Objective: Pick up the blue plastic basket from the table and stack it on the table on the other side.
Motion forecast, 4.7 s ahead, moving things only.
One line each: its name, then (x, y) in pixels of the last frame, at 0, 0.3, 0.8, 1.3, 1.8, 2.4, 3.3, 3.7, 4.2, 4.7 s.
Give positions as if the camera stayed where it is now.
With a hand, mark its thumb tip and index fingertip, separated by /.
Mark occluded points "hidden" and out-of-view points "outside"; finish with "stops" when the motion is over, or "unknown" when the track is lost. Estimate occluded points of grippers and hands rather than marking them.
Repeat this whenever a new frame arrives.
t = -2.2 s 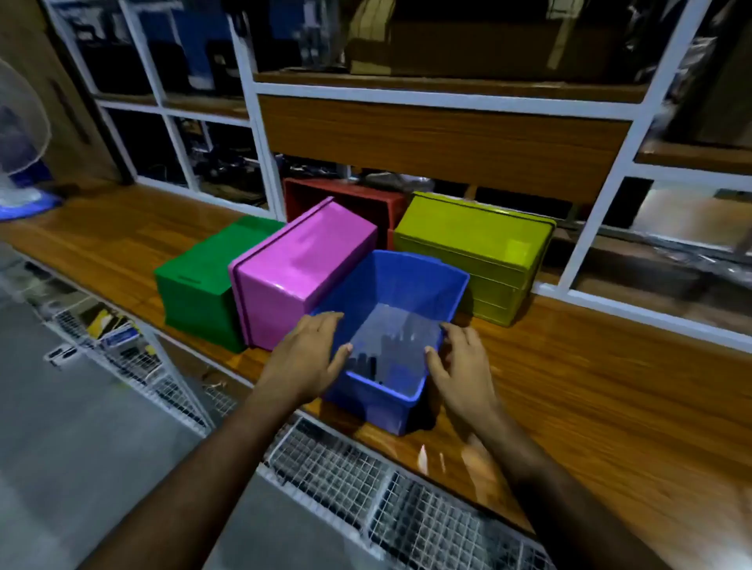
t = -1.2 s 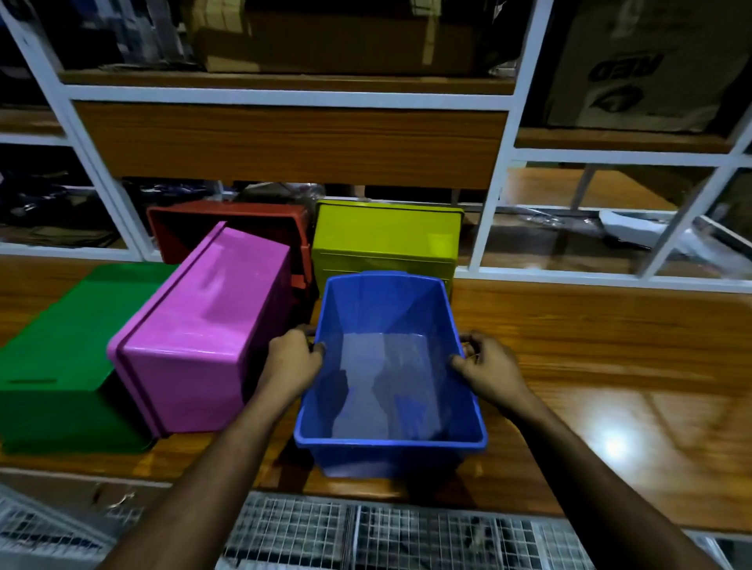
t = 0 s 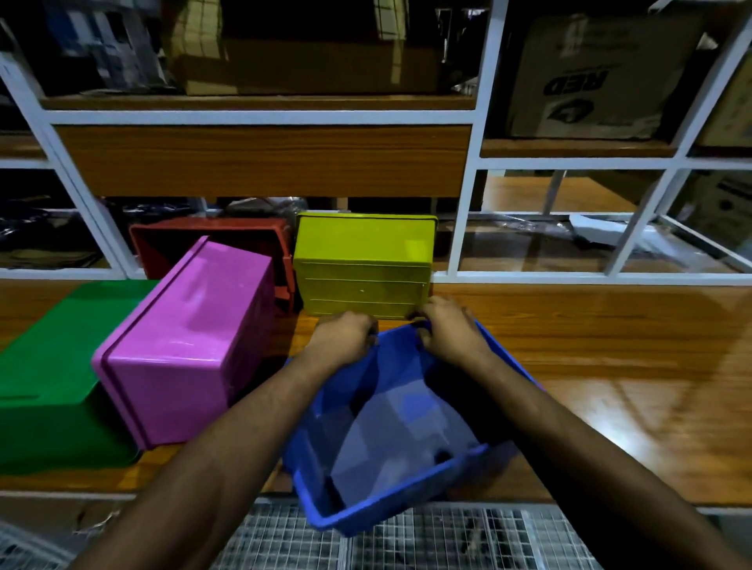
blue plastic basket: (405, 425) (405, 393) (419, 391) (578, 466) outside outside outside outside outside outside
left hand: (375, 335)/(374, 334) (349, 345)/(348, 342) (351, 358)/(363, 345) (488, 397)/(512, 382) outside outside outside outside outside outside
right hand: (420, 329)/(407, 313) (459, 341)/(477, 316) (490, 366)/(482, 363) (707, 501)/(679, 464) outside outside outside outside outside outside

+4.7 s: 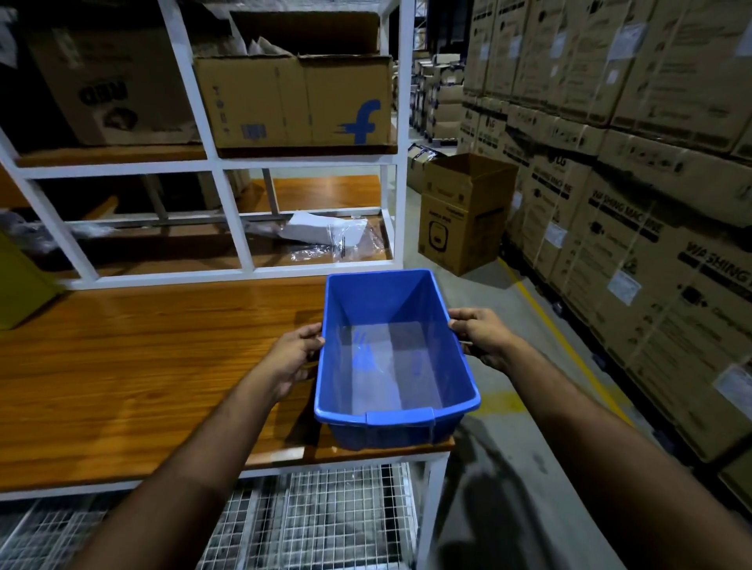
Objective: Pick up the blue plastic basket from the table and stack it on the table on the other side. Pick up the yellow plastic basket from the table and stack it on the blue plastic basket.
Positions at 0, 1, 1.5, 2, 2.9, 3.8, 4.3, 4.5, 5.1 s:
left hand: (322, 343)/(328, 326) (325, 341)/(336, 325) (328, 337)/(337, 325) (328, 336)/(335, 324) (327, 336)/(327, 322) (96, 385)/(72, 347) outside outside outside
right hand: (452, 325)/(438, 318) (476, 344)/(435, 370) (476, 353)/(437, 372) (472, 352)/(434, 373) (470, 344)/(438, 362) (201, 353)/(209, 309) outside outside outside

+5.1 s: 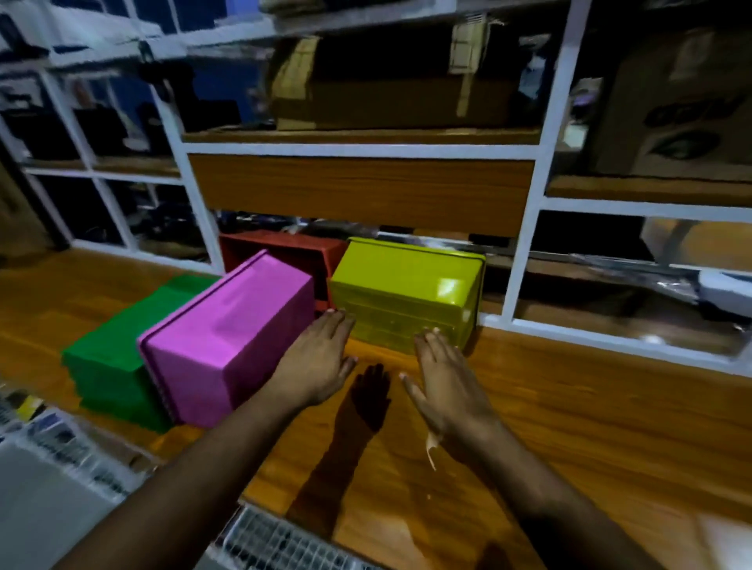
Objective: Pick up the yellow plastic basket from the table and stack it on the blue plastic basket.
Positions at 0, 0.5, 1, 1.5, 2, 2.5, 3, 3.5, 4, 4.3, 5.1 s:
yellow plastic basket: (408, 294) (421, 296) (416, 310) (434, 341) (424, 373) (439, 396) (423, 437) (430, 418) (434, 370) (436, 382) (614, 545)
left hand: (358, 354)/(349, 315) (379, 316)/(384, 282) (369, 309)/(360, 272) (371, 322)/(364, 336) (345, 336)/(348, 335) (355, 331)/(356, 307) (387, 350)/(402, 341) (362, 337)/(368, 334) (345, 338)/(347, 336) (342, 344)/(351, 341) (480, 437)/(501, 431)
right hand: (402, 369)/(418, 328) (389, 319)/(407, 294) (401, 294)/(412, 258) (366, 336)/(372, 333) (428, 338)/(437, 330) (460, 355)/(458, 346) (418, 364)/(405, 349) (429, 351)/(429, 329) (452, 356)/(462, 355) (456, 367)/(450, 364) outside

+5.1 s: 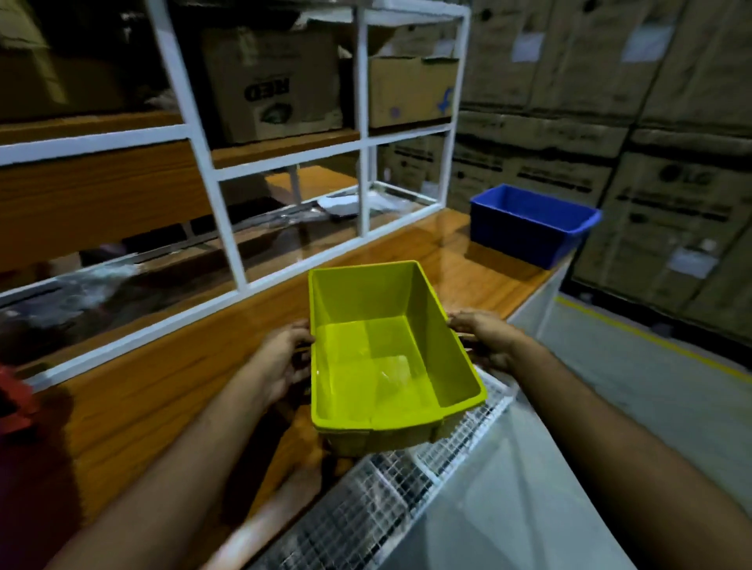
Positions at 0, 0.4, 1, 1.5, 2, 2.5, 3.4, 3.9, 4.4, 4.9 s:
yellow plastic basket: (388, 356) (585, 350) (697, 289) (635, 197) (552, 180) (535, 196) (523, 218) (521, 221) stops
left hand: (315, 342)/(323, 326) (534, 319)/(549, 307) (654, 255)/(660, 245) (605, 172)/(611, 164) (549, 161)/(549, 151) (537, 176)/(535, 167) (526, 212)/(524, 205) (524, 213)/(523, 208) (526, 215)/(521, 211) (531, 224)/(519, 219)
right hand: (450, 323)/(441, 322) (679, 340)/(667, 332) outside (694, 168)/(679, 170) (596, 141)/(578, 147) (570, 158)/(556, 163) (559, 189)/(550, 192) (555, 192)/(548, 195) (555, 193)/(547, 195) (552, 201)/(537, 196)

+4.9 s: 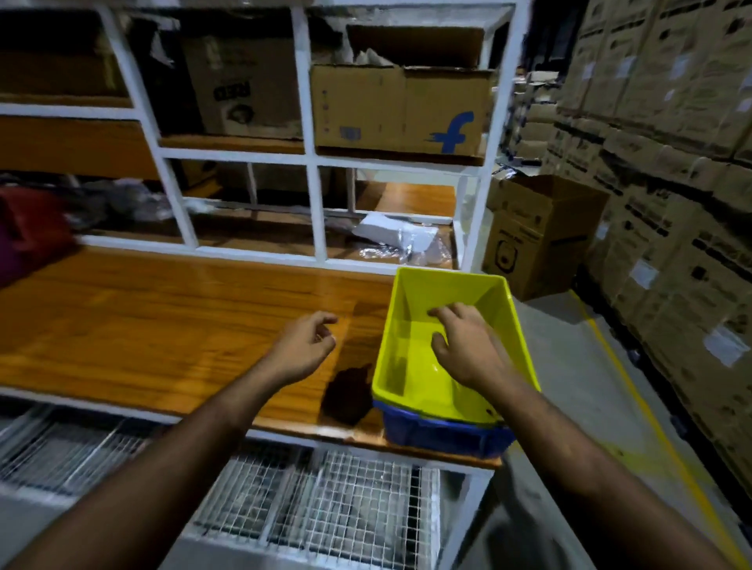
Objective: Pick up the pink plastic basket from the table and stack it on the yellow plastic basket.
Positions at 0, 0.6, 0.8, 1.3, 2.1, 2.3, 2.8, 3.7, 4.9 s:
pink plastic basket: (8, 259) (8, 259) (8, 259) (8, 259) (43, 285) (64, 298) (108, 304) (119, 353) (131, 320)
left hand: (334, 338)/(338, 320) (20, 363)/(16, 324) outside outside outside outside outside outside outside
right hand: (436, 335)/(432, 314) (101, 355)/(131, 307) (9, 346)/(43, 298) outside outside outside outside outside outside

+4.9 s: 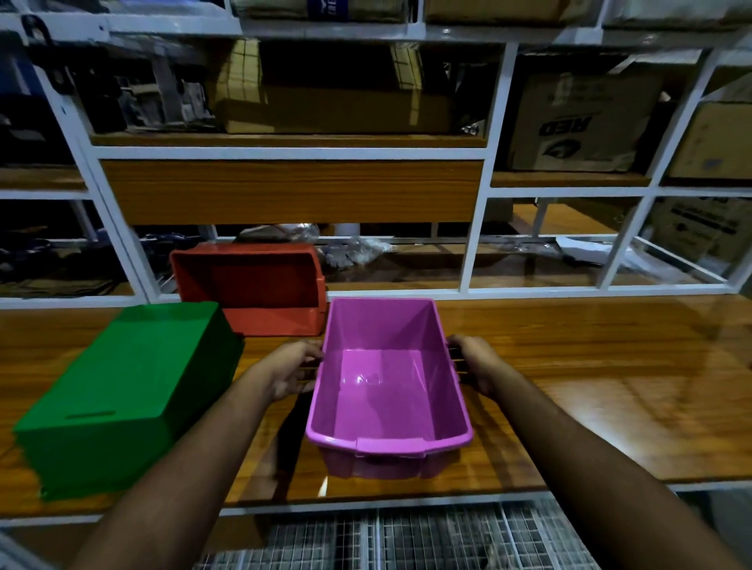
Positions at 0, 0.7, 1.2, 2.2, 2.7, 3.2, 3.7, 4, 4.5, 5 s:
pink plastic basket: (387, 385) (585, 439) outside outside outside outside outside outside outside outside
left hand: (324, 361)/(338, 349) (503, 378)/(519, 363) outside outside outside outside outside outside outside outside
right hand: (448, 341)/(438, 350) (691, 446)/(669, 417) outside outside outside outside outside outside outside outside

